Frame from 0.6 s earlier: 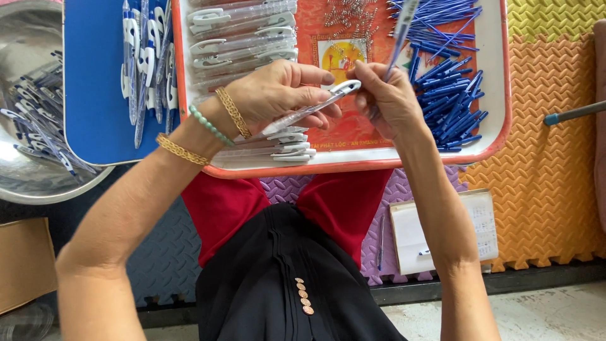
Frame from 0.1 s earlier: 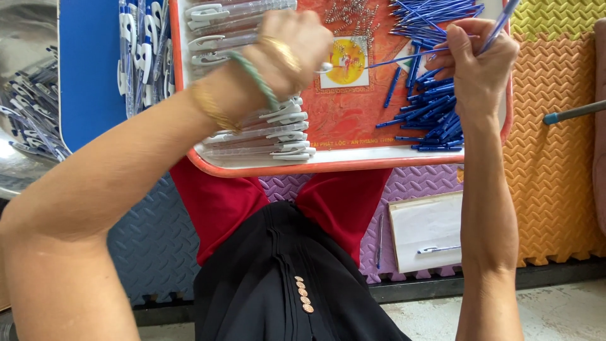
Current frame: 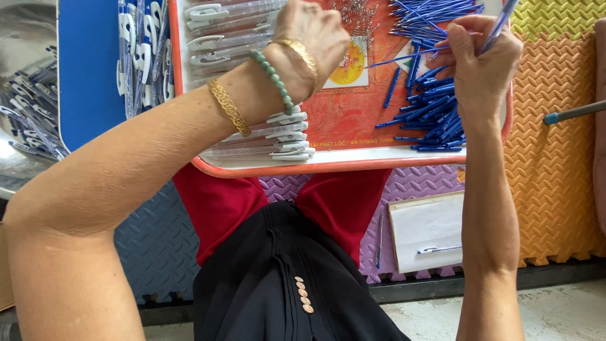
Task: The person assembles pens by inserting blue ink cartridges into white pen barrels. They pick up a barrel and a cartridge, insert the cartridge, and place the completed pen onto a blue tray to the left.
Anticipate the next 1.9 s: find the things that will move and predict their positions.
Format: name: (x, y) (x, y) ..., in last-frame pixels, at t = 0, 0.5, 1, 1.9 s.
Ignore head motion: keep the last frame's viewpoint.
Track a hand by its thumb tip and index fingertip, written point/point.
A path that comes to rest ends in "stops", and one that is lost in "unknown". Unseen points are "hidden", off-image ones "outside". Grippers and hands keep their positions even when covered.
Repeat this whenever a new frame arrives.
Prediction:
white translucent pen barrel: (296, 68) (227, 54) (210, 13) (240, 36)
assembled blue and white pen: (501, 23) (529, 13) (506, 0) (463, 30)
blue ink cartridge: (415, 56) (467, 24) hidden hidden
left hand: (317, 45)/(316, 50) (250, 36)/(258, 8) (213, 12)/outside (219, 53)/(193, 11)
right hand: (454, 22)/(448, 29) (493, 2)/(486, 13) (482, 7)/(472, 8) (438, 42)/(427, 46)

